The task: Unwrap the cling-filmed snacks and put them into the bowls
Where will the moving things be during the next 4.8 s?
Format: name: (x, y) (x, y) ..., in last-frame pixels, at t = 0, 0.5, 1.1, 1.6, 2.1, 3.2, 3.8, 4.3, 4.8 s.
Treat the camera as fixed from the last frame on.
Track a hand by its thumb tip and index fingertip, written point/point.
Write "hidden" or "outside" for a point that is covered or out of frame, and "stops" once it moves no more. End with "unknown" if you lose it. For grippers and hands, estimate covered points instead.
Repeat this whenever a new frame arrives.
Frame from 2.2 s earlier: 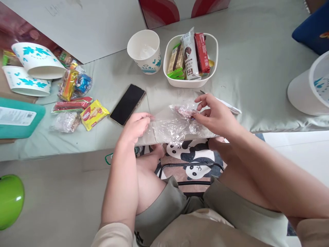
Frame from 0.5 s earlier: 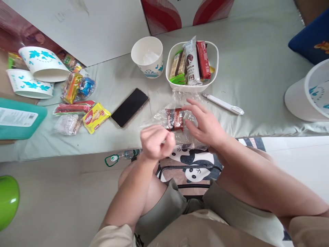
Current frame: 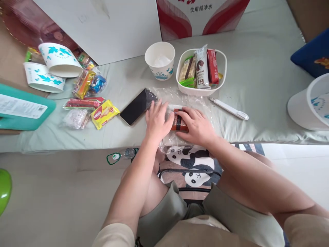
red-brown snack packet: (179, 121) (197, 115) (229, 47) (225, 56) stops
clear cling film sheet: (180, 113) (185, 123) (186, 122) (186, 123) (189, 120) (185, 119) (199, 126) (212, 127) (210, 129)
left hand: (170, 114)/(169, 103) (176, 113)/(173, 104) (185, 116)/(181, 103) (189, 122)/(186, 106) (181, 124)/(179, 109) (167, 147)/(179, 135) (201, 171)/(198, 148) (169, 136)/(187, 127) (173, 132)/(176, 136)
right hand: (179, 131)/(175, 114) (198, 116)/(195, 112) (228, 46)/(238, 38) (225, 76)/(229, 64) (215, 113)/(213, 103) (225, 140)/(206, 130) (208, 149)/(199, 149) (252, 134)/(254, 136) (248, 128)/(243, 124)

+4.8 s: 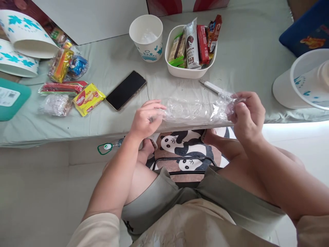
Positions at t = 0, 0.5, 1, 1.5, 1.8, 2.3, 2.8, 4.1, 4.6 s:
clear cling film sheet: (198, 110) (194, 105) (191, 115) (196, 109) (193, 107) (190, 90) (190, 103) (187, 105) (193, 117)
left hand: (161, 115)/(165, 120) (150, 114)/(154, 121) (159, 110)/(163, 120) (167, 125)/(165, 125) (167, 118)/(164, 122) (157, 101)/(157, 108) (158, 115)/(158, 120) (160, 124)/(171, 117) (163, 123)/(174, 118)
right hand: (233, 106)/(230, 102) (242, 104)/(231, 111) (228, 112)/(223, 120) (237, 105)/(228, 119) (236, 98)/(226, 111) (236, 84)/(218, 100) (233, 95)/(229, 100) (204, 110)/(204, 97) (190, 133)/(189, 134)

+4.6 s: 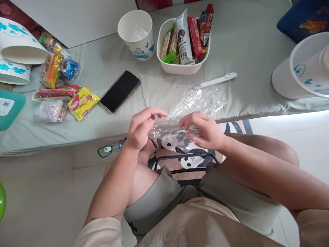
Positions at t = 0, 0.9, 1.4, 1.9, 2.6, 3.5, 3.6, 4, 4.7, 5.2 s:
clear cling film sheet: (189, 115) (180, 107) (174, 107) (171, 110) (176, 111) (179, 123) (187, 120) (185, 112) (180, 104) (132, 9)
left hand: (158, 123)/(169, 118) (168, 123)/(169, 123) (159, 118)/(160, 123) (152, 118)/(151, 110) (164, 116)/(162, 124) (162, 104)/(161, 105) (165, 106)/(167, 105) (183, 116)/(181, 116) (179, 115)/(169, 104) (161, 91)/(157, 90)
right hand: (187, 131)/(186, 133) (197, 107)/(197, 112) (187, 110)/(183, 104) (179, 129)/(174, 126) (189, 114)/(187, 105) (186, 123)/(180, 123) (188, 121)/(185, 122) (187, 116)/(185, 111) (182, 109)/(191, 97) (154, 32)/(145, 26)

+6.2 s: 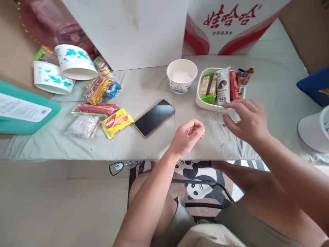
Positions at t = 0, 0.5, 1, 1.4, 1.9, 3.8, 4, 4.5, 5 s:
red-brown snack packet: (244, 78) (244, 78) (244, 78) (244, 78) (244, 78) (308, 14) (311, 6) hidden hidden
white plastic snack bowl: (220, 92) (250, 90) (295, 79) (298, 75) (308, 67) (282, 22) (276, 22) stops
white paper cup with teal print: (181, 75) (181, 75) (181, 75) (232, 56) (284, 34) outside stops
left hand: (206, 130)/(203, 132) (192, 121)/(186, 121) (183, 87)/(169, 71) (230, 69)/(225, 66) (272, 47)/(279, 36) (278, 35)/(270, 35) (274, 47)/(277, 47) (163, 94)/(163, 95) (78, 116)/(88, 109)
right hand: (225, 111)/(223, 109) (234, 112)/(227, 115) (262, 108)/(258, 107) (267, 105)/(262, 106) (274, 100)/(268, 99) (271, 97)/(270, 88) (272, 95)/(271, 87) (204, 116)/(200, 108) (106, 116)/(98, 108)

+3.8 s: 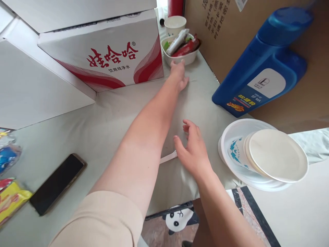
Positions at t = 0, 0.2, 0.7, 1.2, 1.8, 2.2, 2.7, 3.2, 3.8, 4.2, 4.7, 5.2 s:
red-brown snack packet: (195, 43) (185, 41) hidden hidden hidden hidden hidden hidden hidden hidden hidden hidden
white paper cup with teal print: outside outside outside outside outside outside outside outside (112, 197) (157, 181) (113, 193) (70, 141)
pink ribbed bowl: outside outside outside outside outside outside outside outside (78, 149) (137, 122) (142, 121) (142, 121)
left hand: (183, 62)/(180, 62) (179, 77)/(181, 76) (9, 193)/(6, 197) outside outside outside outside outside (50, 176)/(62, 171) (115, 146)/(116, 146) outside/(62, 203) (31, 163)/(43, 167)
right hand: (176, 137)/(180, 122) (175, 137)/(179, 122) (91, 192)/(98, 174) outside outside outside outside outside (85, 242)/(65, 204) (148, 204)/(154, 166) (102, 200)/(121, 177) (96, 192)/(110, 175)

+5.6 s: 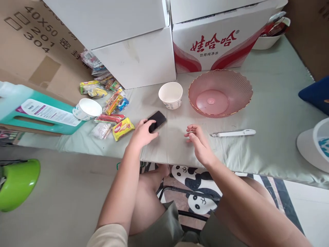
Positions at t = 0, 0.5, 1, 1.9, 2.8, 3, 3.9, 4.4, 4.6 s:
yellow wafer packet: (123, 128) (123, 128) (124, 126) hidden (178, 133) (184, 128) (180, 127) stops
film-wrapped red and green snack bundle: (109, 119) (109, 119) (103, 119) hidden (217, 135) (218, 133) (190, 132) (194, 135) (194, 136)
white utility knife: (234, 133) (234, 133) (234, 133) (234, 133) (234, 133) (234, 133) (229, 129) (208, 158) (214, 157)
left hand: (156, 131)/(156, 121) (156, 127)/(150, 120) (129, 133)/(126, 118) unknown
right hand: (189, 132)/(186, 130) (187, 135)/(185, 133) (181, 141)/(182, 138) (180, 144)/(179, 142) (222, 132)/(228, 128) (228, 131)/(232, 128) (230, 135)/(231, 134) (198, 152)/(197, 149) (201, 152)/(200, 155)

